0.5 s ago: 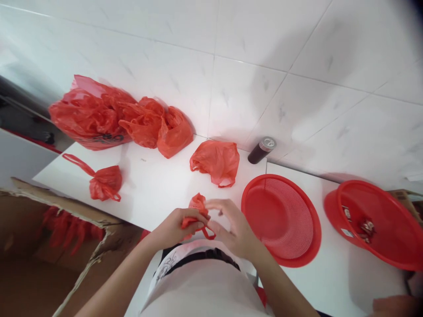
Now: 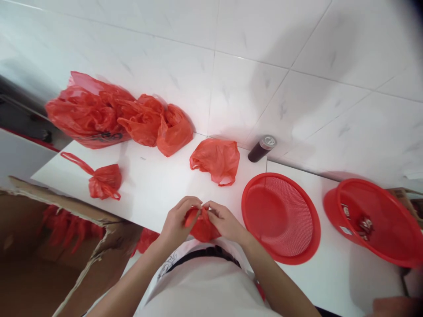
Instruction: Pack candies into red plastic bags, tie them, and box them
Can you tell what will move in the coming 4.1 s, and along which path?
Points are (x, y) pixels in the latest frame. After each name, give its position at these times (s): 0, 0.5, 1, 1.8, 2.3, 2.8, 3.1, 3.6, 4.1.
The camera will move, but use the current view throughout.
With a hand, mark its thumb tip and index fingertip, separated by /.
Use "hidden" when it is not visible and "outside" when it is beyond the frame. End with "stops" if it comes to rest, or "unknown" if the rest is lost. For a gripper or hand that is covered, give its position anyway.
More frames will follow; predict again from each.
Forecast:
red plastic bag of candies: (203, 226) (195, 206) (198, 206) (197, 207) (194, 214) (194, 213) (113, 180) (93, 186) (80, 189)
left hand: (197, 211)/(203, 210) (171, 215)/(175, 228) (191, 212)/(191, 205) (181, 207)/(186, 204) (177, 208)/(174, 206) (183, 211)/(187, 207) (102, 179)/(102, 180) (77, 180)/(74, 177) (96, 198)/(94, 189)
right hand: (205, 211)/(200, 214) (226, 187)/(222, 190) (207, 213)/(209, 202) (205, 211)/(212, 206) (209, 209)/(213, 213) (218, 211)/(219, 211) (217, 221)/(218, 224) (215, 220)/(216, 223) (213, 222)/(214, 226)

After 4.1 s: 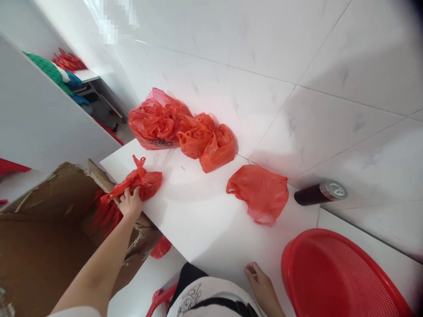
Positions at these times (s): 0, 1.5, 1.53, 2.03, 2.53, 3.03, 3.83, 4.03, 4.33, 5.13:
red plastic bag: hidden hidden hidden hidden hidden hidden (259, 199) (260, 200) (286, 232) (267, 259)
red plastic bag: (259, 192) (259, 192) (259, 192) (259, 192) (259, 192) (274, 181) (275, 179) (265, 181) (252, 182) (252, 182)
red plastic mesh basket: (340, 280) (331, 301) (330, 296) outside stops
red plastic mesh basket: hidden hidden hidden outside (333, 274) (350, 287) stops
left hand: (141, 196)/(141, 187) (312, 285)/(293, 273) (317, 287)/(300, 276) (304, 281)/(291, 266) (239, 204)/(238, 200) (261, 194)/(265, 183) (261, 188)/(265, 187) (264, 183)/(263, 181) (275, 205)/(274, 202) (239, 227)/(236, 234)

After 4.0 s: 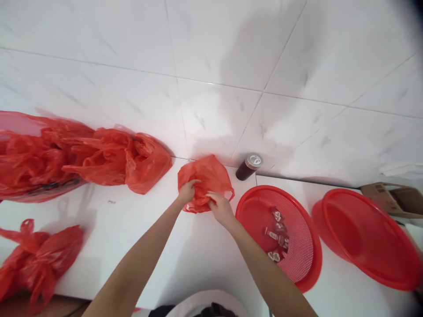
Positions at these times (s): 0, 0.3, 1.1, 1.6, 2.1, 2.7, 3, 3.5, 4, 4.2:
red plastic bag: (200, 202) (219, 228) (198, 279) (185, 296) (205, 279) (207, 264) (206, 266) (206, 266) (211, 268) (202, 269)
red plastic bag: (206, 177) (196, 184) stops
handful of wrapped candies: (278, 236) (278, 236) (278, 236) (278, 236) (279, 238) (275, 242) (271, 236) (260, 239) (257, 253) (210, 267)
left hand: (200, 182)/(200, 180) (203, 208)/(207, 202) (155, 269)/(158, 275) (156, 273)/(163, 274) (183, 256)/(194, 256) (180, 263)/(183, 263) (179, 265)/(182, 263) (181, 265)/(184, 265) (185, 262)/(189, 262) (182, 261)/(185, 252)
right hand: (211, 200)/(205, 196) (239, 217)/(232, 211) (262, 251)/(258, 243) outside/(215, 295) (273, 242)/(271, 215) (275, 258)/(272, 224) (274, 251)/(270, 224) (255, 239)/(258, 227) (249, 240)/(247, 236) (218, 254)/(215, 247)

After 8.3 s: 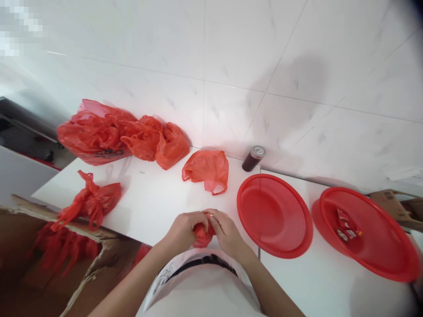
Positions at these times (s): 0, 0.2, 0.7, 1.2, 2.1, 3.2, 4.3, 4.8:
red plastic bag: (202, 233) (203, 238) (196, 221) (190, 240) (188, 249) (166, 213) (118, 205) (118, 205)
red plastic bag: (207, 168) (207, 168) (207, 168) (207, 168) (207, 168) (207, 168) (196, 181) (217, 146)
left hand: (197, 232)/(209, 234) (200, 226)/(210, 220) (169, 231)/(178, 242) (182, 233)/(193, 235) (161, 239)/(160, 254) (147, 218)/(148, 219) (181, 165)/(180, 164) (186, 136)/(190, 134)
right hand: (211, 217)/(201, 213) (206, 221)/(203, 227) (236, 202)/(239, 212) (199, 243)/(207, 235) (209, 240)/(218, 238) (203, 220)/(203, 213) (215, 177)/(208, 178) (246, 145)/(243, 139)

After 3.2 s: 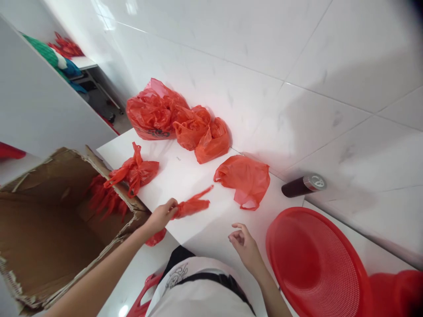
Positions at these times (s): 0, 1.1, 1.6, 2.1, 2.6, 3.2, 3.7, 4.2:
red plastic bag: (192, 207) (160, 181) stops
red plastic bag: (243, 179) (232, 189) (274, 161) (267, 164) (245, 157) (249, 163) (233, 172) hidden
small crumpled red plastic bag: hidden hidden (242, 200) (242, 200) (242, 200) (251, 223) (251, 244) (264, 199)
left hand: (177, 209)/(177, 209) (221, 166)/(219, 164) (249, 143)/(252, 140) (252, 136)/(251, 140) (230, 186)/(232, 182) (237, 180)/(234, 179) (214, 174)/(204, 174) unknown
right hand: (231, 236)/(232, 228) (257, 194)/(249, 193) (326, 178)/(322, 168) (317, 180)/(321, 173) (233, 234)/(230, 228) (241, 233)/(239, 226) (241, 252)/(239, 252) (245, 204)/(247, 199)

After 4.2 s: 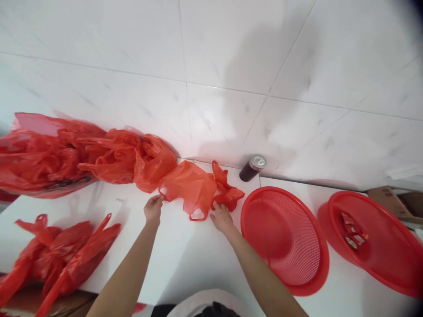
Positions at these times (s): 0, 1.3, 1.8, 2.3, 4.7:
red plastic bag: hidden (196, 257) (214, 269) (243, 264) (222, 250)
red plastic mesh basket: (373, 240) (373, 240) (388, 241) (404, 242) (297, 245)
red plastic mesh basket: (285, 240) (285, 240) (285, 240) (299, 237) (386, 235)
small crumpled red plastic bag: (228, 199) (238, 185) stops
right hand: (213, 214)/(214, 207) (219, 242)/(212, 233) unknown

